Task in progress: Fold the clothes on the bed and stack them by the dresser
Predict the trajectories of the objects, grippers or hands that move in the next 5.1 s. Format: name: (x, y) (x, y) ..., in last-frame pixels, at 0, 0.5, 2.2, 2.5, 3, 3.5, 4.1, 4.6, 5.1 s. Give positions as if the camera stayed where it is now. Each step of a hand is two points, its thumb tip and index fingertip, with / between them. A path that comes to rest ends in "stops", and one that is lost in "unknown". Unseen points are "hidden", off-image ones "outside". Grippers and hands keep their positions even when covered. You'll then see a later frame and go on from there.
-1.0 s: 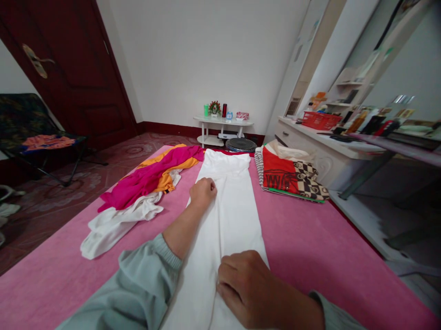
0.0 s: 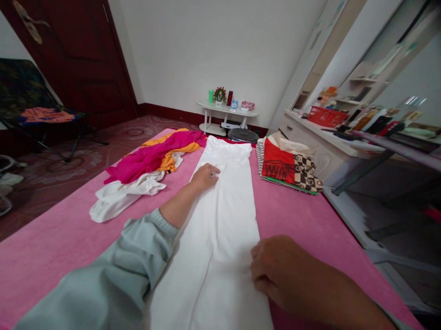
white T-shirt with blue lettering: (222, 213) (219, 210) (224, 180) (224, 178) (222, 175) (219, 205) stops
left hand: (217, 178)/(220, 173) (202, 201)/(222, 205) unknown
right hand: (259, 277)/(263, 291) (236, 301)/(214, 313) (248, 168)/(252, 163) (245, 175)/(244, 172) (247, 211)/(244, 204) (250, 196)/(247, 192) (245, 184)/(252, 171) (246, 182)/(253, 171) (237, 184)/(242, 173)

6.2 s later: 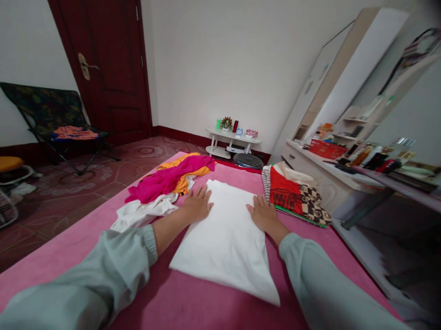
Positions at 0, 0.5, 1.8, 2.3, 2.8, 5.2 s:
white T-shirt with blue lettering: (227, 229) (227, 230) (218, 226) (227, 232) (204, 180) (223, 224)
left hand: (212, 203)/(211, 191) (210, 239)/(208, 217) (202, 226)/(189, 228) (205, 245)/(206, 245) (207, 226)/(214, 225) (205, 182)/(206, 175)
right hand: (248, 204)/(253, 195) (246, 248)/(248, 227) (209, 178)/(214, 184) (216, 187)/(216, 184) (242, 159)/(239, 158) (191, 295)/(182, 252)

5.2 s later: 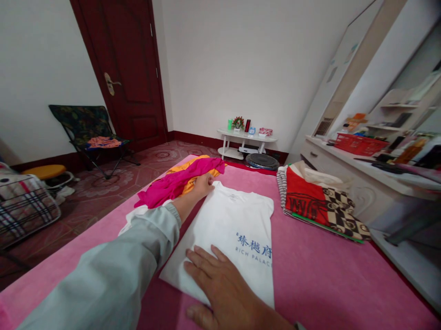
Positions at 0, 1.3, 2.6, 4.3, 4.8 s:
white T-shirt with blue lettering: (231, 234) (229, 235) (232, 241) (240, 247) (242, 249)
left hand: (214, 186)/(215, 179) (242, 270)/(259, 249) (214, 228)/(212, 210) unknown
right hand: (189, 318)/(183, 265) (276, 200)/(270, 193) (267, 231)/(273, 216) (254, 242)/(253, 232) (252, 242)/(247, 235)

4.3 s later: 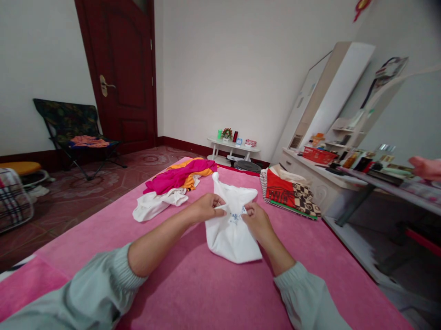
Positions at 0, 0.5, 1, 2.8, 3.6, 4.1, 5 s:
white T-shirt with blue lettering: (233, 220) (236, 216) (243, 214) (289, 182) (281, 181) (282, 183) (287, 187)
right hand: (243, 215)/(243, 209) (243, 210)/(239, 208) (240, 216)/(242, 210) (298, 172)/(297, 179) (275, 187)/(277, 182) (291, 191)/(298, 185) (227, 216)/(226, 208)

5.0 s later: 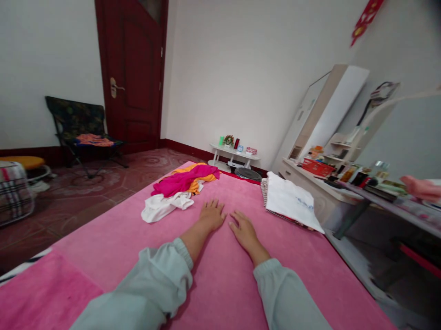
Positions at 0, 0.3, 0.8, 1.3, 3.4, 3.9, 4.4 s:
magenta T-shirt: (181, 181) (181, 181) (187, 178) (222, 193) (240, 213) (250, 211) (266, 201)
left hand: (226, 214)/(224, 205) (205, 191)/(209, 186) (183, 186)/(174, 183) (245, 218)/(245, 215) (247, 190)/(244, 194) (249, 195)/(250, 201) (237, 211)/(238, 201)
right hand: (230, 222)/(229, 213) (233, 222)/(230, 215) (233, 221)/(230, 214) (239, 216)/(245, 198) unknown

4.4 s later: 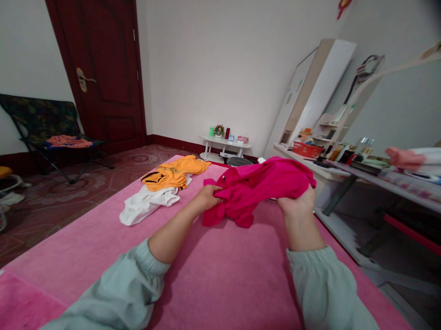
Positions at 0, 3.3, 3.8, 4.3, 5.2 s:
magenta T-shirt: (254, 188) hidden (214, 192) (228, 194) (216, 232)

